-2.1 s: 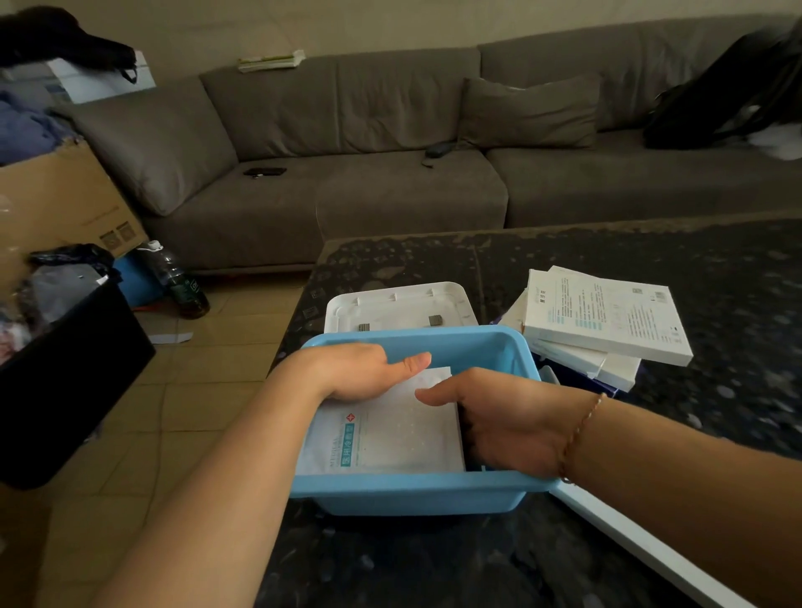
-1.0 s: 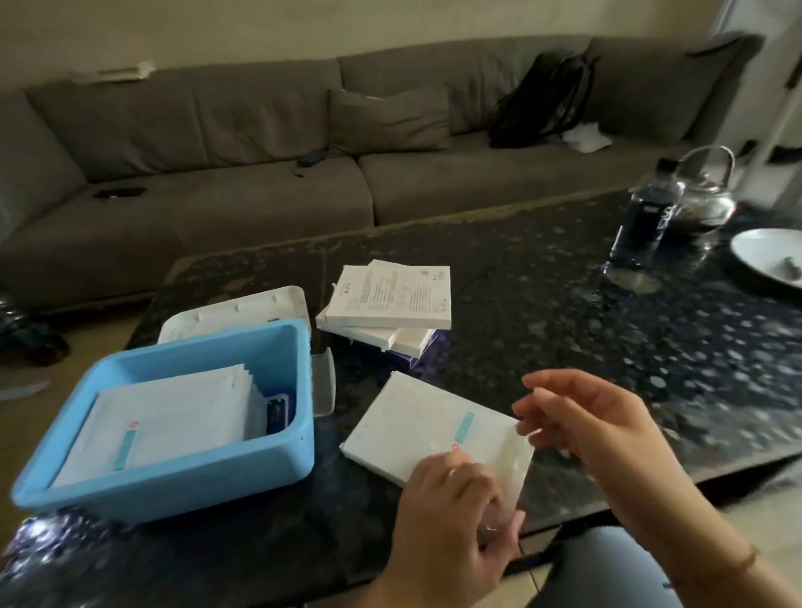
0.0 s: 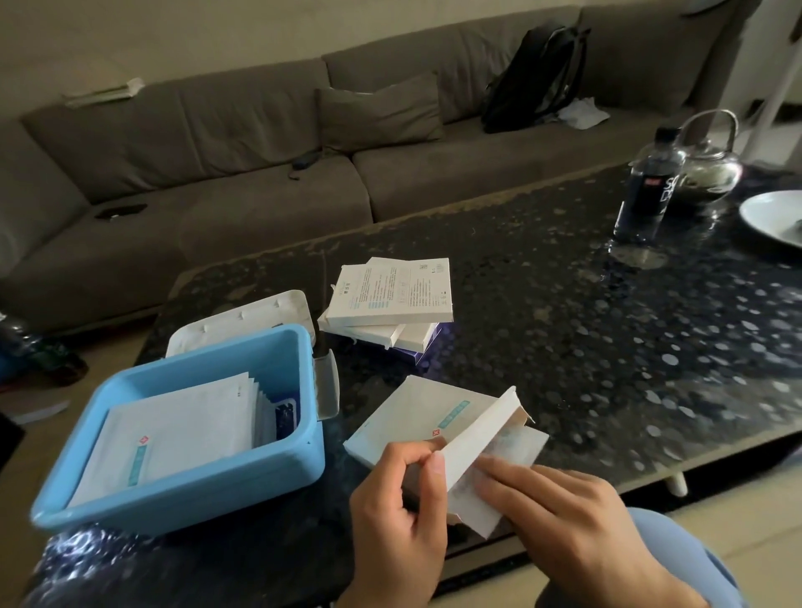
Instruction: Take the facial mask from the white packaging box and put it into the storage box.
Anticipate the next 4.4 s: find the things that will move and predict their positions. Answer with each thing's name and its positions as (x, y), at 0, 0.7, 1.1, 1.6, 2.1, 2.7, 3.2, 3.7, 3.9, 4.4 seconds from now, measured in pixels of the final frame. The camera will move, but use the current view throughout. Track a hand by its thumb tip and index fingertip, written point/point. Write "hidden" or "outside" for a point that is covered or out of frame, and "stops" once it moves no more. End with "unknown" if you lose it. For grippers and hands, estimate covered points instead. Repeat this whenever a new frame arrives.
white mask packaging box: (432, 429) (364, 469) stops
white facial mask sachet: (501, 476) (562, 488) (435, 419) (372, 392) (254, 365) (238, 414) (246, 414) (246, 416) (247, 416) (237, 417)
left hand: (443, 457)/(441, 449) (576, 526)/(558, 449) (326, 391)/(375, 375) (239, 411)/(281, 401) outside/(15, 421) (97, 422)/(102, 404) (134, 420)/(139, 406) (136, 404)/(131, 416) (130, 397)/(128, 412) (113, 404)/(113, 415)
right hand: (502, 493)/(478, 478) (548, 465)/(523, 431) (503, 309)/(494, 297) (387, 404)/(381, 433) (244, 350)/(242, 375) (195, 403)/(214, 391) (203, 412)/(203, 346) (178, 400)/(242, 351) (191, 402)/(227, 402) (194, 407)/(235, 389)

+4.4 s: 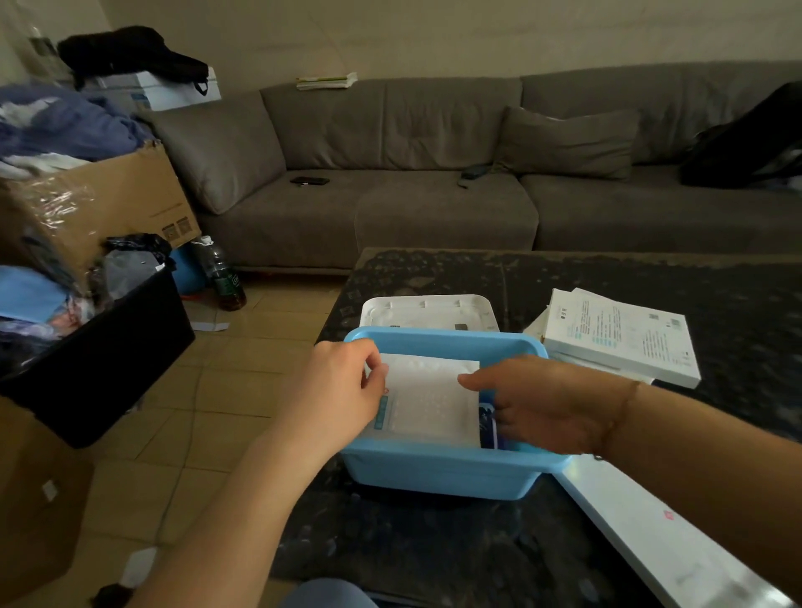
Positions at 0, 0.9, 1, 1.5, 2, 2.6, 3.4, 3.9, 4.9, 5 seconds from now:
white mask packaging box: (652, 527) (646, 491) (644, 489) (630, 498) (604, 492) (637, 523) (637, 523) (637, 523) (637, 523) (622, 508)
white facial mask sachet: (424, 400) (369, 383) (369, 383) (369, 383) (369, 383) (369, 383) (369, 383) hidden hidden hidden
white facial mask sachet: hidden hidden hidden outside outside (801, 534) (511, 395) (411, 394) stops
left hand: (385, 357)/(381, 367) (740, 577)/(719, 579) (741, 572)/(727, 575) (734, 581)/(712, 573) outside/(707, 603) (657, 458)/(680, 449) (420, 405)/(440, 401) (343, 381)/(341, 409) outside/(659, 590) outside/(662, 588)
right hand: (459, 387)/(471, 380) outside outside/(729, 580) outside/(716, 601) outside outside (563, 388)/(543, 416) (455, 366)/(453, 372) outside/(773, 503) (797, 605)/(745, 526)

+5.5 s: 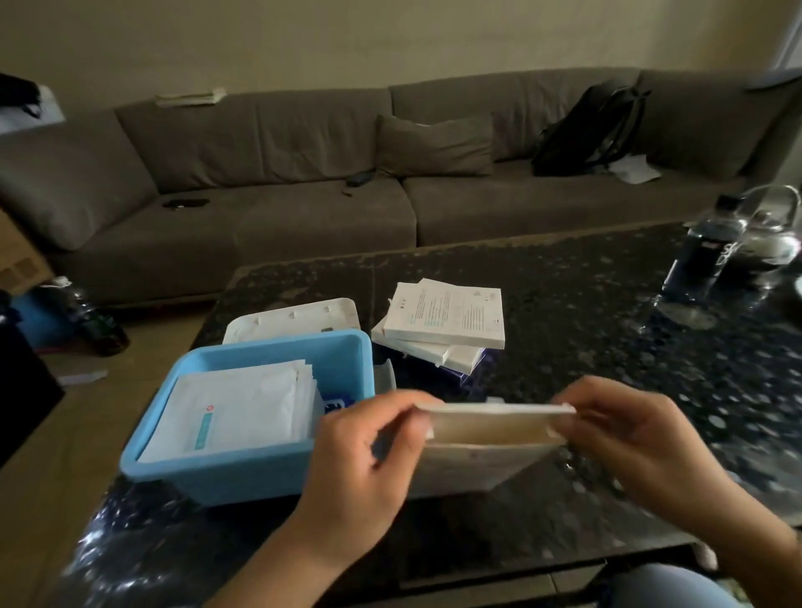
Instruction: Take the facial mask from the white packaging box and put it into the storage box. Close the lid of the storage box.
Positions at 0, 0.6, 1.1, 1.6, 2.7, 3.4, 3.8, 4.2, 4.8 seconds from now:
white mask packaging box: (482, 448) (454, 446) (454, 448) (457, 454) (450, 443) (451, 439) (473, 449) (528, 466) (560, 407)
left hand: (429, 412)/(452, 407) (406, 405)/(405, 386) (406, 400)/(406, 398) (438, 430)/(426, 411) (451, 395)/(450, 386) (463, 400)/(444, 383) (489, 439)/(471, 408) (480, 456)/(500, 451) (552, 453)/(551, 414)
right hand: (552, 425)/(549, 427) (504, 390)/(498, 381) (500, 393)/(495, 389) (491, 380)/(488, 399) (471, 433)/(458, 413) (500, 484)/(492, 462) (493, 467)/(484, 446) (574, 450)/(553, 433) (604, 395)/(616, 380)

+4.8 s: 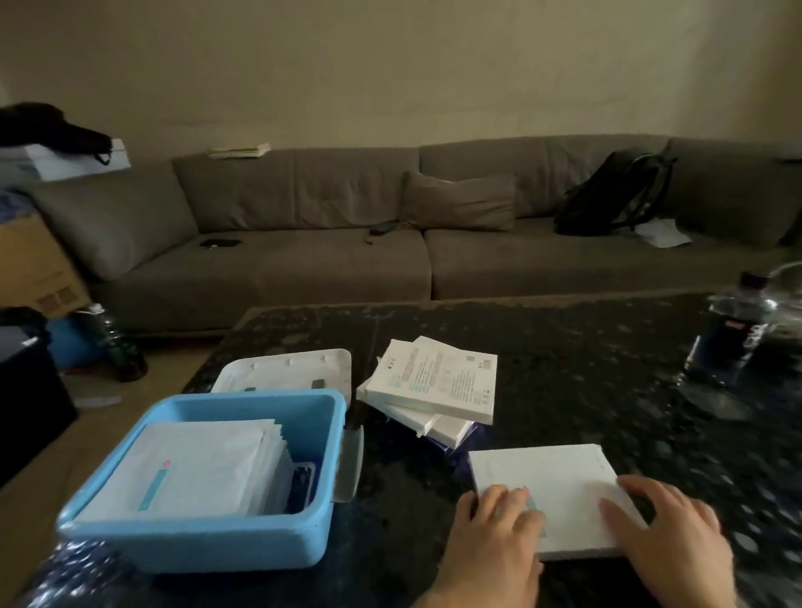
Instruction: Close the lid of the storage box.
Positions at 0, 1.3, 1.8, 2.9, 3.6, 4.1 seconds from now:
white mask packaging box: (554, 498) hidden (485, 509) stops
white storage box lid: (283, 375) (268, 372) (198, 332) (206, 461) (221, 459) (216, 459)
left hand: (534, 558)/(537, 507) (189, 343)/(202, 370) (57, 319)/(112, 317) (94, 472)/(106, 458) (135, 453)/(130, 473) (130, 446)/(118, 436)
right hand: (599, 492)/(617, 473) (305, 323)/(307, 348) (302, 297)/(321, 308) (297, 470)/(297, 464) (299, 442)/(328, 468) (289, 432)/(324, 443)

